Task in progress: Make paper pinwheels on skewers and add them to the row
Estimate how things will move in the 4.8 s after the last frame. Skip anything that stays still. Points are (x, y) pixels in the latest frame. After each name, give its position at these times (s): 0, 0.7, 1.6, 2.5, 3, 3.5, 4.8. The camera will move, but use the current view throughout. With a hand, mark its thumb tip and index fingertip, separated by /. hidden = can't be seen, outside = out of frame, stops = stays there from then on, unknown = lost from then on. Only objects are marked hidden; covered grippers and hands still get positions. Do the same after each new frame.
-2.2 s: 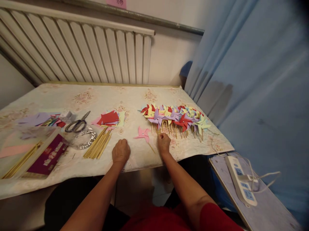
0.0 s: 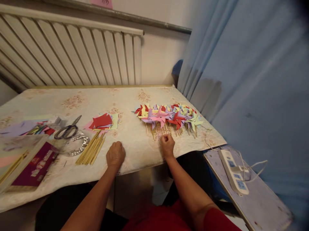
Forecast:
right hand: (163, 137)/(163, 138) (168, 134)/(166, 135) (167, 133)/(165, 133) (162, 136)/(161, 136) (164, 136)/(163, 136) (163, 135)/(161, 136) (153, 137)/(154, 138)

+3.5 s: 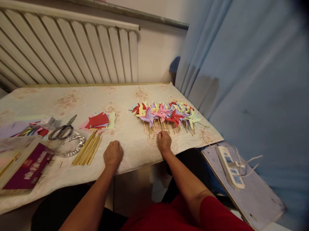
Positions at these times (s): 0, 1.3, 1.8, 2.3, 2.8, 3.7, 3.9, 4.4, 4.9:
right hand: (161, 134)/(159, 135) (151, 135)/(152, 137) (152, 135)/(152, 137) (153, 134)/(153, 137) (153, 134)/(153, 136) (164, 139)/(163, 141) stops

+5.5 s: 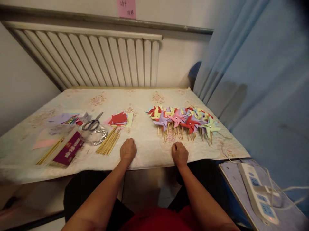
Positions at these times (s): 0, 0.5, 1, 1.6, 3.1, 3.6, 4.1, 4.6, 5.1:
red paper square: (119, 118) (119, 118) (119, 118) (119, 118) (119, 118) (119, 118) (119, 118) (118, 119) (125, 112)
left hand: (133, 142)/(133, 143) (133, 143)/(133, 144) (133, 143)/(133, 144) (133, 143)/(133, 144) (132, 144)/(133, 145) (131, 141)/(132, 143) (132, 142)/(134, 143) (131, 142)/(134, 142) (128, 137)/(130, 139)
right hand: (175, 145)/(174, 147) (175, 146)/(174, 147) (175, 146)/(174, 147) (175, 146)/(174, 147) (175, 146)/(174, 147) (164, 145)/(163, 146) (125, 126)/(124, 126) (118, 124)/(118, 124) (126, 112)/(127, 115)

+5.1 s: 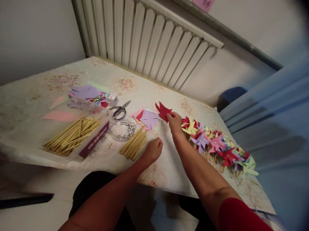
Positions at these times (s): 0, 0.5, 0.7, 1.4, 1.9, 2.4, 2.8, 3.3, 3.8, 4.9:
red paper square: (164, 112) (174, 144) (171, 154) stops
left hand: (160, 144)/(162, 147) (160, 137)/(161, 139) (158, 139)/(159, 139) (167, 154)/(167, 156) (165, 153)/(167, 154) (166, 150)/(168, 150) (167, 157)/(171, 157) (167, 158)/(171, 156) (162, 155)/(164, 149) (162, 152)/(166, 147)
right hand: (168, 114)/(167, 117) (179, 154)/(175, 150) (178, 170)/(172, 162) (174, 169)/(168, 158) (174, 174)/(167, 163) (177, 173)/(170, 163) (174, 163)/(169, 153) (173, 162)/(170, 153) (173, 163)/(170, 153) (176, 157)/(173, 147)

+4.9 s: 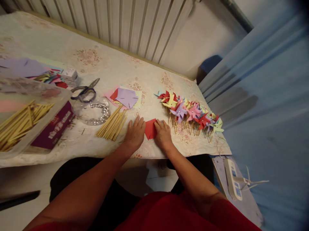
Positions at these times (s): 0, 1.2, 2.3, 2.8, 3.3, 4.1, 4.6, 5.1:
left hand: (141, 129)/(146, 124) (143, 129)/(150, 123) (141, 125)/(145, 122) (142, 128)/(143, 127) (148, 132)/(151, 121) (148, 129)/(148, 121) (149, 126)/(144, 113) (155, 131)/(150, 117)
right hand: (157, 131)/(153, 122) (172, 134)/(166, 125) (165, 140)/(163, 134) (154, 135)/(152, 135) (155, 131)/(153, 132) (150, 135)/(150, 133) (167, 127)/(162, 130) (164, 131)/(161, 131)

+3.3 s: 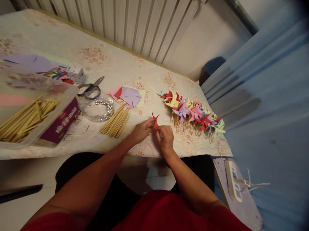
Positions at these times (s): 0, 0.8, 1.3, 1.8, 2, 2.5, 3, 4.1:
red paper square: (155, 123) (151, 125) (154, 124) (159, 130) (157, 131) (159, 133) stops
left hand: (150, 130)/(154, 120) (151, 127)/(150, 119) (152, 124)/(147, 111) (158, 130)/(152, 116) (156, 129)/(150, 116) (158, 132)/(148, 119) (155, 133)/(149, 121) (160, 136)/(157, 131)
right hand: (158, 130)/(156, 131) (153, 134)/(153, 132) (169, 126)/(165, 129) (166, 130)/(163, 129) (165, 131)/(162, 129) (167, 132)/(162, 131) (164, 135)/(161, 132) (163, 133)/(159, 132)

